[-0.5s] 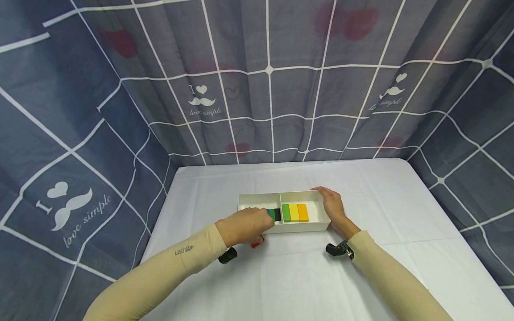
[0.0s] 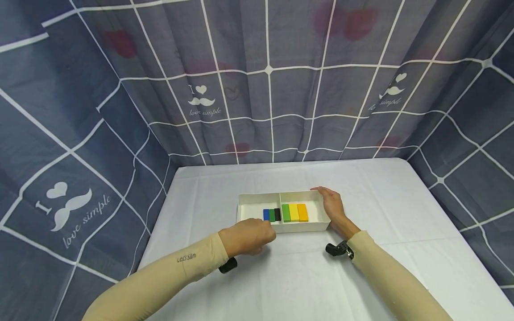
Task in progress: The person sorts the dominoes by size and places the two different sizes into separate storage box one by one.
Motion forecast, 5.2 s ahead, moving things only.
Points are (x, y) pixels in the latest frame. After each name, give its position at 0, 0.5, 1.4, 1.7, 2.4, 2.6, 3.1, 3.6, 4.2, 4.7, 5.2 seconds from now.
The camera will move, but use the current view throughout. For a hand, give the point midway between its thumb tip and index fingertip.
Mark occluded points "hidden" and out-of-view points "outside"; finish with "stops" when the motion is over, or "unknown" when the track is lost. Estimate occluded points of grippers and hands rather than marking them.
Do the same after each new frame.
small red domino: hidden hidden hidden hidden hidden hidden hidden hidden (265, 243) (260, 221) (256, 215)
left hand: (260, 248) (256, 250) (254, 251) (256, 251) (257, 249) (256, 249) (257, 250) (264, 253) (262, 245) (256, 226) (255, 217)

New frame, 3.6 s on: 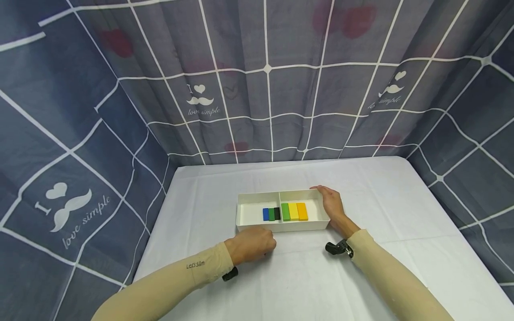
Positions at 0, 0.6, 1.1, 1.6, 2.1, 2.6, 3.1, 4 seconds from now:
small red domino: hidden (264, 242) (260, 220) (256, 214) (258, 212) (260, 214) (262, 214) hidden
left hand: (264, 252) (262, 244) (256, 225) (254, 217) (256, 216) (257, 217) stops

